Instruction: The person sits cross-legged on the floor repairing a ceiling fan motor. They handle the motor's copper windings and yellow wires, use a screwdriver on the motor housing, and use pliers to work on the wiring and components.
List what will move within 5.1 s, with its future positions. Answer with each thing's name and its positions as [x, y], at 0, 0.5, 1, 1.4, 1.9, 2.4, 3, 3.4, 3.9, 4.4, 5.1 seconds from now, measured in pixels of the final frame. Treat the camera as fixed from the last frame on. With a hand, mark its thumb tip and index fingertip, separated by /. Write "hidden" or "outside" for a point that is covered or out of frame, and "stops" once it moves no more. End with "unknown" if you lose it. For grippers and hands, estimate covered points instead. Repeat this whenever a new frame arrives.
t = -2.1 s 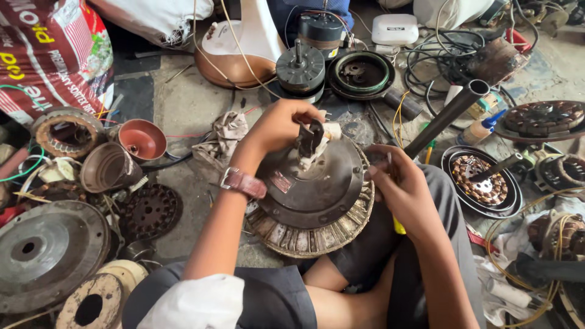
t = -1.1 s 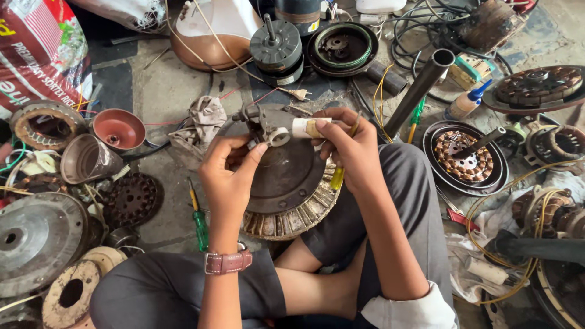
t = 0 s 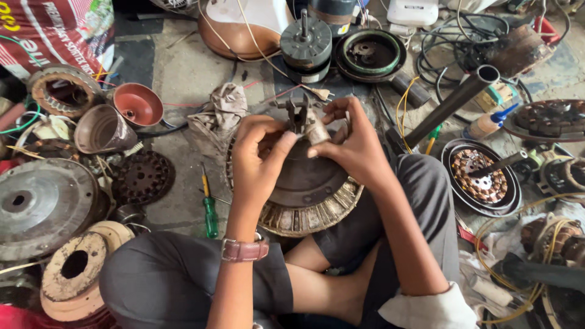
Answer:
ceiling fan motor with cream ribbed rim: [297, 169] [299, 166] [301, 166] [303, 167] [309, 171] [296, 169] [302, 168] [299, 166] stops
white cylindrical capacitor: [316, 133] [303, 113] [297, 148] [303, 136] [311, 122] [311, 122] [314, 123] [311, 119] stops
yellow-handled screwdriver: [379, 171] [384, 177] [375, 177] [368, 175] [360, 174] [360, 174] [369, 161] [376, 149] [356, 147] [356, 145] [350, 137]
left hand: [292, 133]/[282, 120] [329, 129]/[282, 102] [301, 107]/[296, 88] [320, 119]/[309, 90] [293, 106]/[309, 90] [281, 140]/[272, 108] [305, 148]/[300, 116] [304, 143]/[300, 114] stops
right hand: [309, 151]/[328, 112] [390, 128]/[394, 129] [364, 130]/[368, 129] [363, 116]/[345, 129] [370, 125]/[374, 114] [383, 136]/[385, 129] [359, 134]/[364, 128] [377, 156]/[386, 142] [361, 145]/[374, 141] [359, 144]/[368, 135] [351, 140]/[355, 128]

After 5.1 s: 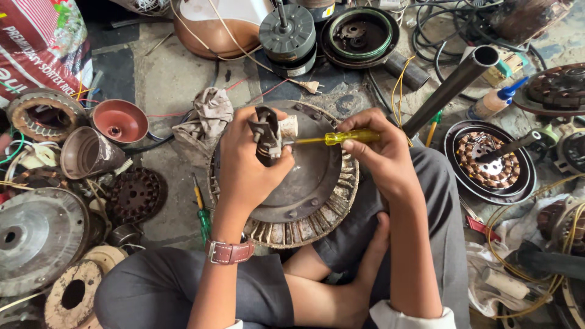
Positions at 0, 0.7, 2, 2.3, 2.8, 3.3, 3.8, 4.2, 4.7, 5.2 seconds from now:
white cylindrical capacitor: [287, 127] [287, 128] [277, 126] [277, 121] stops
yellow-handled screwdriver: [338, 138] [336, 137] [352, 147] stops
yellow test wire pair: [399, 93] [399, 93] [400, 96] [385, 78] [412, 100] [516, 97] [444, 232] [392, 266] [380, 251] [403, 257]
left hand: [289, 148]/[280, 119] [286, 150]/[279, 122] [288, 160]/[258, 119] [226, 183]/[208, 171] [387, 185]/[387, 158] [555, 113]/outside [432, 254]/[434, 278] [366, 277]/[382, 280] [353, 225]/[361, 212] [380, 224]/[390, 228]
right hand: [341, 140]/[345, 126] [337, 139]/[338, 120] [367, 137]/[379, 119] [380, 87]/[407, 68] [430, 115]/[428, 110] [534, 161]/[552, 134] [503, 236]/[494, 225] [453, 257]/[437, 264] outside outside

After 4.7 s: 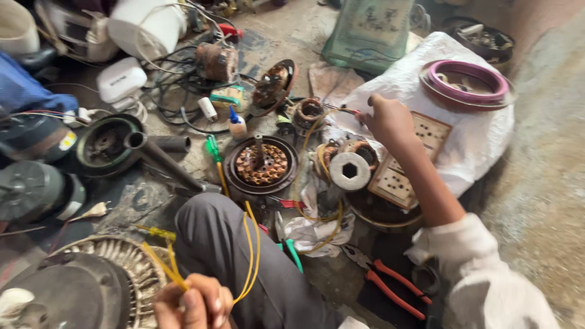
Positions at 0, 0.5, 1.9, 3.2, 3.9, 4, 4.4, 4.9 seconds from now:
yellow test wire pair: [233, 292] [232, 288] [219, 281] [143, 299] [143, 300] [142, 300] [131, 299] [130, 299]
black electrical plug with cord: [367, 116] [453, 118] hidden hidden hidden hidden hidden hidden
left hand: [183, 300]/[179, 285] [175, 291]/[188, 285] [192, 281]/[189, 277] [134, 310]/[141, 310] stops
right hand: [356, 112]/[368, 106] [427, 123]/[445, 109] [263, 272]/[261, 244] [158, 284]/[144, 280] [159, 285]/[144, 280] [159, 285]/[145, 281] [145, 288]/[128, 284] [143, 285]/[126, 281]

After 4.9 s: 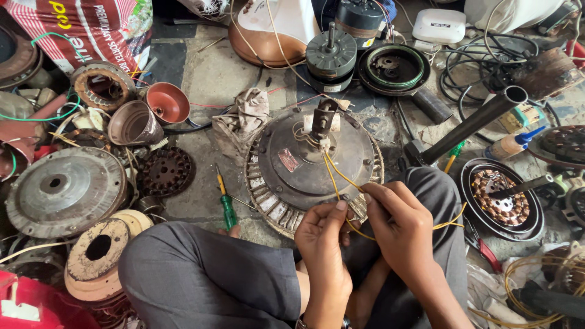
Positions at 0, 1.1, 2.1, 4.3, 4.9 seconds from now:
yellow test wire pair: [350, 196] [352, 198] [352, 196] [575, 122] [467, 124]
left hand: [341, 204]/[342, 209] [341, 208]/[342, 211] [340, 207]/[341, 210] [547, 202]/[523, 184] [287, 151]/[285, 122]
right hand: [370, 199]/[367, 186] [374, 201]/[372, 188] [371, 198]/[369, 186] [538, 270]/[548, 264] [365, 155]/[371, 156]

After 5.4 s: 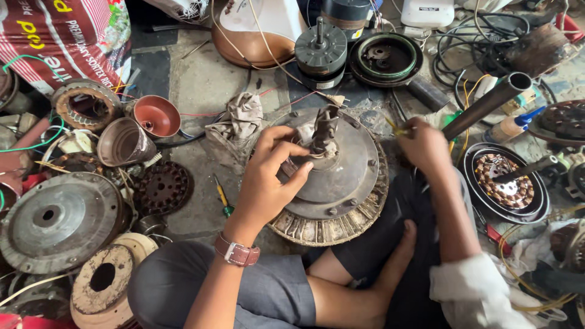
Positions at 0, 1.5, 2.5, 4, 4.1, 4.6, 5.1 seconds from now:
yellow-handled screwdriver: [399, 131] [385, 163] [382, 173] [380, 171] [381, 169] [379, 171] [362, 169]
right hand: [392, 132]/[405, 119] [394, 165]/[411, 159] [386, 174]/[409, 173] [380, 179]/[403, 164] [381, 176]/[404, 158] [379, 180]/[377, 162] [382, 188]/[370, 162]

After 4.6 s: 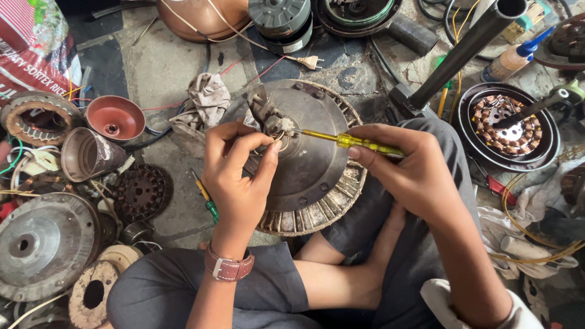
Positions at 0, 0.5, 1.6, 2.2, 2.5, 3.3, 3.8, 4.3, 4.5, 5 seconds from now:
yellow-handled screwdriver: [352, 142] [332, 143] [346, 147] [350, 148] [347, 154] [343, 154] [341, 152] [345, 143] stops
left hand: [276, 144]/[266, 140] [276, 143]/[266, 138] [275, 148]/[264, 147] [283, 151]/[273, 140] [282, 154]/[275, 145] [276, 153]/[270, 146] stops
right hand: [352, 153]/[349, 132] [358, 161]/[339, 134] [342, 147]/[349, 120] [351, 158]/[358, 142] [347, 160]/[355, 149] [340, 161]/[348, 145] [330, 164]/[347, 151] [331, 155]/[350, 148] [326, 161]/[345, 149] [331, 155]/[346, 142]

